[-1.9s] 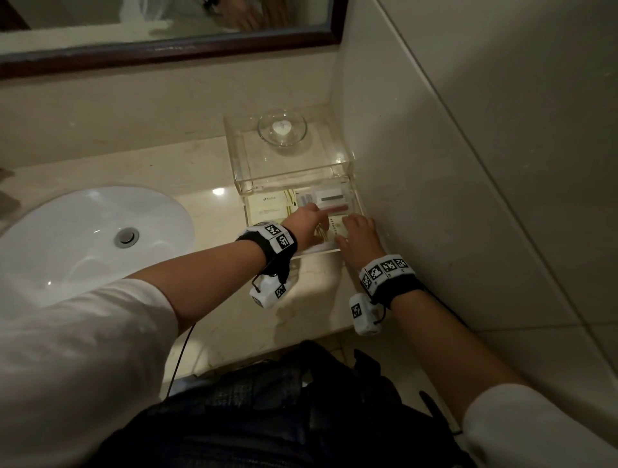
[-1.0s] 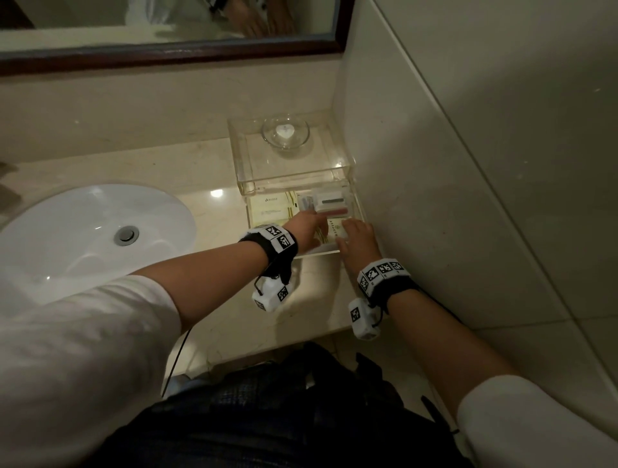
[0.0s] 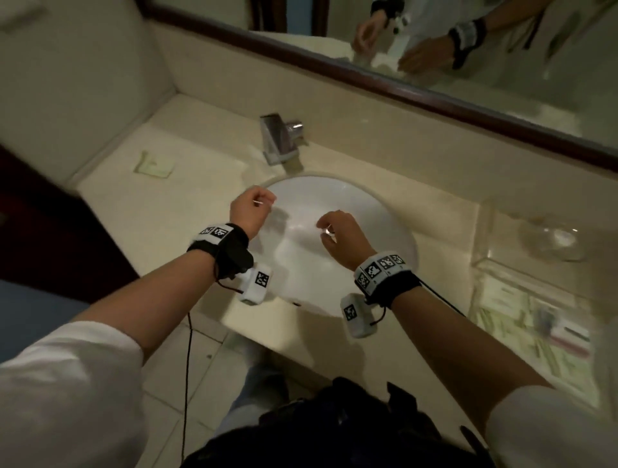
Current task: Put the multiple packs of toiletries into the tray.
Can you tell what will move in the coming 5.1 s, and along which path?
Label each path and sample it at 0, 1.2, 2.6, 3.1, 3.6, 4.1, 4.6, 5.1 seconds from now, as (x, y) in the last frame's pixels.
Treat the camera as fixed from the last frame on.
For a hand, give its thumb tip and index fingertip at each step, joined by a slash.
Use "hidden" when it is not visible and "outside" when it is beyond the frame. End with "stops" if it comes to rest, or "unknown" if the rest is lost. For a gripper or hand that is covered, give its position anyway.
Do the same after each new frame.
pale yellow striped toiletry packet: (154, 165) (136, 152) (369, 254) (531, 332) (532, 342) (535, 343) (527, 340) (533, 343)
pale yellow striped toiletry packet: (572, 370) (572, 370) (572, 370) (572, 370) (572, 370) (572, 370) (561, 366) (561, 362)
left hand: (262, 204)/(272, 201) (148, 167)/(137, 160) (358, 243)/(357, 241) (499, 309)/(499, 303) (503, 329)/(499, 319) (502, 331)/(507, 321) (491, 323)/(499, 320) (505, 350)/(527, 337)
right hand: (323, 233)/(317, 226) (164, 172)/(175, 154) (383, 258)/(390, 250) (535, 338)/(530, 327) (515, 339)/(523, 330) (534, 349)/(543, 339) (556, 382)/(569, 368) (561, 380)/(563, 357)

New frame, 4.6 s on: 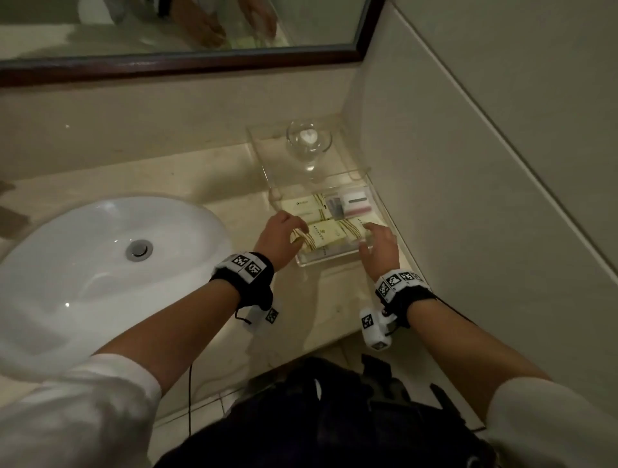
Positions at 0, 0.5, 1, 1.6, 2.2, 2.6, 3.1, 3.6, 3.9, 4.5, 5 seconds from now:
pale yellow striped toiletry packet: (321, 234) (330, 231) stops
left hand: (301, 238)/(305, 231) (325, 247)/(332, 226) (317, 244)/(331, 227) (326, 228)/(332, 215) (329, 243)/(333, 226) (322, 246)/(326, 232) (319, 247)/(326, 234) (313, 233)/(316, 210) (318, 229)/(314, 204) (321, 232)/(317, 207) (324, 239)/(328, 215)
right hand: (362, 243)/(363, 227) (366, 238)/(359, 221) (364, 238)/(359, 222) (367, 233)/(363, 233) (374, 224)/(377, 230) (352, 231)/(343, 217) (361, 239)/(351, 228) (361, 228)/(352, 210) (349, 226)/(352, 200) (342, 223)/(345, 198) (358, 237)/(352, 217)

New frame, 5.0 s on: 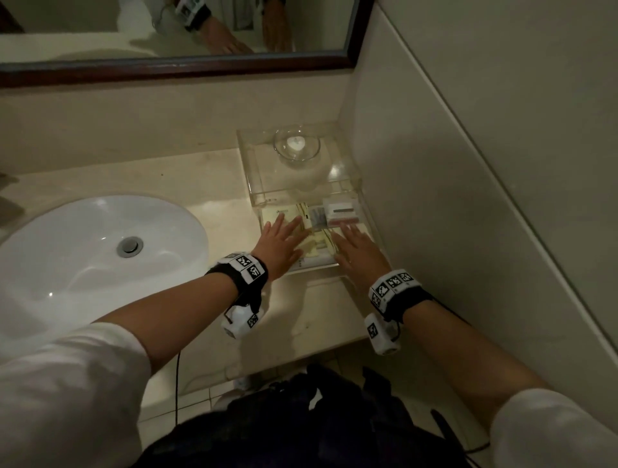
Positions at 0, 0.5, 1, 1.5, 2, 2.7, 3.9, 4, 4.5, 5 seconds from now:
pale yellow striped toiletry packet: (308, 245) (308, 245) (308, 245) (304, 245) (304, 245) (305, 246) (295, 231) stops
clear acrylic tray: (317, 233) (317, 233) (317, 233) (317, 233) (317, 233) (317, 233) (318, 227) (317, 225) (312, 212) (311, 212)
left hand: (301, 250)/(307, 225) (299, 249)/(307, 228) (295, 244)/(292, 222) (288, 265)/(285, 248) (272, 273)/(276, 263) (290, 248)/(284, 239) (265, 240)/(264, 243) (264, 237)/(263, 241) (257, 226)/(257, 231) (254, 224)/(257, 226)
right hand: (337, 251)/(334, 229) (339, 261)/(339, 235) (348, 251)/(362, 218) (365, 253)/(364, 264) (360, 254)/(359, 264) (363, 257)/(359, 264) (366, 256)/(354, 251) (366, 254)/(354, 249) (357, 241)/(346, 240) (362, 240)/(350, 239)

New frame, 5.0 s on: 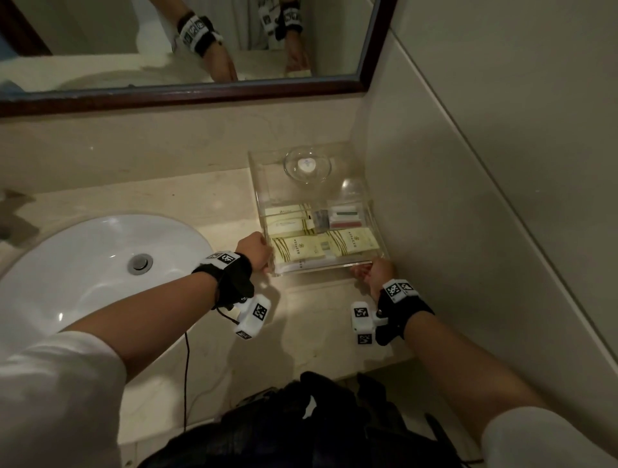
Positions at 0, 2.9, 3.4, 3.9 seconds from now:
clear acrylic tray: (322, 235) (311, 185) stops
left hand: (264, 248)/(266, 250) (266, 223)/(266, 231) unknown
right hand: (373, 265)/(361, 263) (338, 201)/(336, 208) (344, 209)/(344, 203) (331, 207)/(334, 208)

